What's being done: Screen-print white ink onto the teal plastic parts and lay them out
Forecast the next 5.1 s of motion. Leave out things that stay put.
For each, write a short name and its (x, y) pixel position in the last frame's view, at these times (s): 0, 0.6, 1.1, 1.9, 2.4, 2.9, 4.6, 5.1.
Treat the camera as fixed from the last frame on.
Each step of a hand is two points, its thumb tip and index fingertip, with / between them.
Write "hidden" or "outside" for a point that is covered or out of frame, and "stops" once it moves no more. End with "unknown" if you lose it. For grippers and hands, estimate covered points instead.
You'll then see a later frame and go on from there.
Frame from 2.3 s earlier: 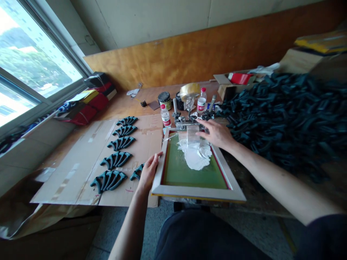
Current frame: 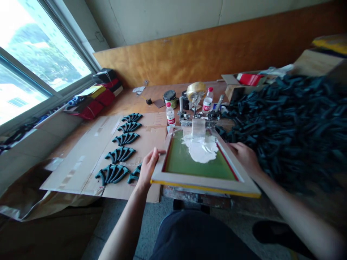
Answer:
green mesh printing screen frame: (198, 157) (194, 163) (194, 163) (209, 108) (209, 108) (209, 108) (209, 108) (206, 104)
small ink squeegee: (198, 129) (203, 167) (197, 151) hidden hidden hidden (202, 121) (202, 121)
teal plastic part: hidden hidden hidden (198, 156) (132, 187) (131, 183) hidden hidden
fan-shaped bunch of teal parts: (136, 173) (136, 173) (136, 173) (136, 173) (136, 173) (141, 172) (147, 114) (149, 113)
left hand: (159, 149)/(166, 150) (170, 168)/(167, 162) (170, 167)/(166, 160) (177, 147)/(183, 151) (135, 181)/(144, 186) (140, 178)/(136, 180) (158, 121)/(154, 117) (148, 114)/(159, 116)
right hand: (223, 147)/(221, 144) (208, 164)/(206, 168) (200, 155)/(196, 150) (201, 160)/(204, 163) (228, 135)/(227, 136) (230, 137)/(228, 134) unknown

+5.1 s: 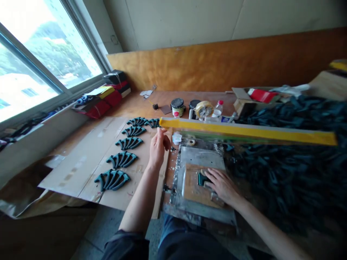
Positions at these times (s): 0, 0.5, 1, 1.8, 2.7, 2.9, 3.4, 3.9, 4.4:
green mesh printing screen frame: (228, 134) (214, 188) (200, 183) (205, 187) (228, 135) (228, 135) (228, 135) (211, 186) (200, 183)
small ink squeegee: (211, 138) (211, 138) (204, 169) (208, 155) hidden hidden hidden (210, 150) (205, 185)
teal plastic part: (205, 181) hidden hidden hidden (169, 174) (157, 175) (160, 182) stops
left hand: (159, 129)/(168, 130) (164, 162)/(170, 164) (173, 179)/(170, 170) (171, 173)/(170, 168) (172, 177)/(173, 183) (159, 180)/(161, 180) (159, 142)/(165, 142) (168, 166)/(172, 166) (173, 180)/(171, 171)

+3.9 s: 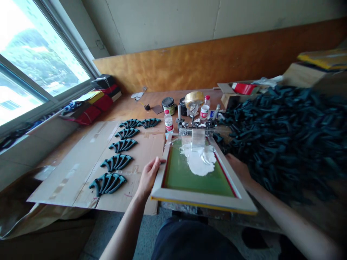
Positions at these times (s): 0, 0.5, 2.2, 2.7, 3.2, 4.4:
green mesh printing screen frame: (197, 168) (192, 172) (201, 121) (201, 121) (198, 164) (195, 172)
small ink squeegee: (198, 139) (197, 173) hidden hidden (199, 136) (196, 146)
teal plastic part: hidden hidden (154, 171) (148, 177) stops
left hand: (160, 158)/(166, 159) (168, 174)/(166, 166) (153, 172)/(157, 181) unknown

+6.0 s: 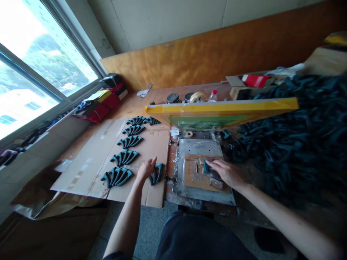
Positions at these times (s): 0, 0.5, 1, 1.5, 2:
green mesh printing screen frame: (211, 116) (204, 163) (198, 167) (198, 167) (213, 134)
small ink squeegee: hidden (204, 134) (201, 170) (201, 170) (203, 121)
teal plastic part: (211, 170) hidden hidden hidden (203, 168)

